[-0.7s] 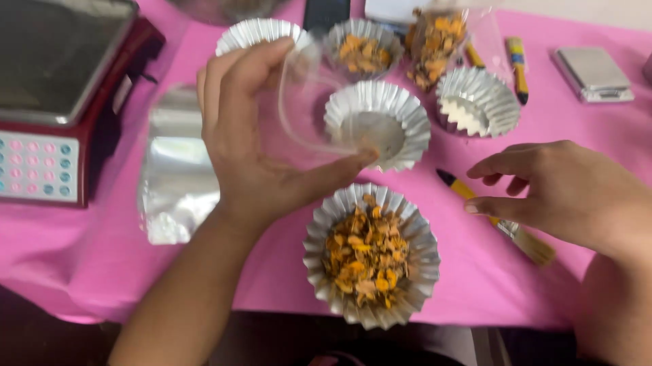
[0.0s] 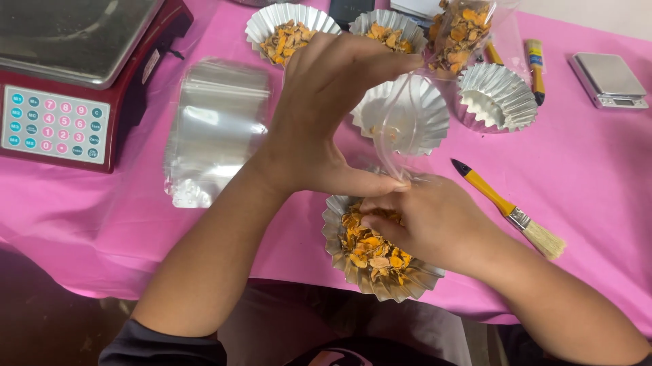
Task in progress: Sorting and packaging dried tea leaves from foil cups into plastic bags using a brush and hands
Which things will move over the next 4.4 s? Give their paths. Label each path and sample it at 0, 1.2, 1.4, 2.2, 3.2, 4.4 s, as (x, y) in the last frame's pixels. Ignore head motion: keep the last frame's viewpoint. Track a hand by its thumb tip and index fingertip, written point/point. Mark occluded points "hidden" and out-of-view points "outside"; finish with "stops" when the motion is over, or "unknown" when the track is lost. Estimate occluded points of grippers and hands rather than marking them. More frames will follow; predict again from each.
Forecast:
clear plastic zip bag: (400, 127) (387, 86) (392, 94) (390, 88) (389, 83) (397, 82)
left hand: (413, 184)/(414, 69) (413, 140)/(380, 33) (413, 152)/(382, 36) (409, 146)/(380, 27) (413, 152)/(374, 15) (421, 142)/(385, 19)
right hand: (368, 220)/(361, 213) (401, 244)/(393, 225) (378, 237)/(376, 231) (532, 24)/outside (416, 201)/(403, 198) (419, 230)/(405, 224)

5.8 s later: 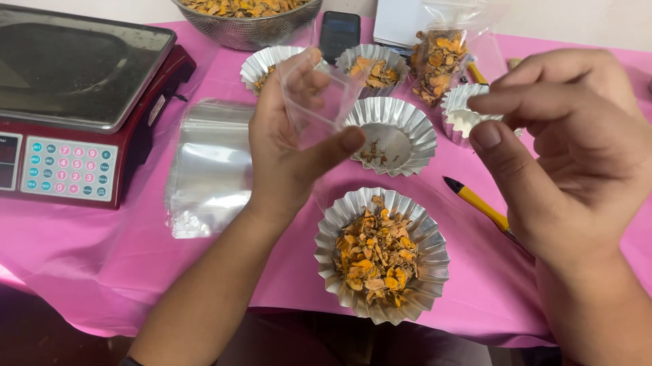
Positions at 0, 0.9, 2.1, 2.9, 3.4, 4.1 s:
clear plastic zip bag: (321, 107) (366, 218) (336, 267) (349, 255) (376, 278) (350, 288)
left hand: (360, 136)/(314, 54) outside/(426, 91) (366, 330)/(323, 207) (393, 300)/(333, 204) (423, 336)/(356, 216) (392, 362)/(331, 216)
right hand: (479, 116)/(490, 95) (436, 237)/(432, 183) (395, 256)/(384, 229) (426, 214)/(422, 207) (448, 222)/(432, 201) (415, 237)/(400, 217)

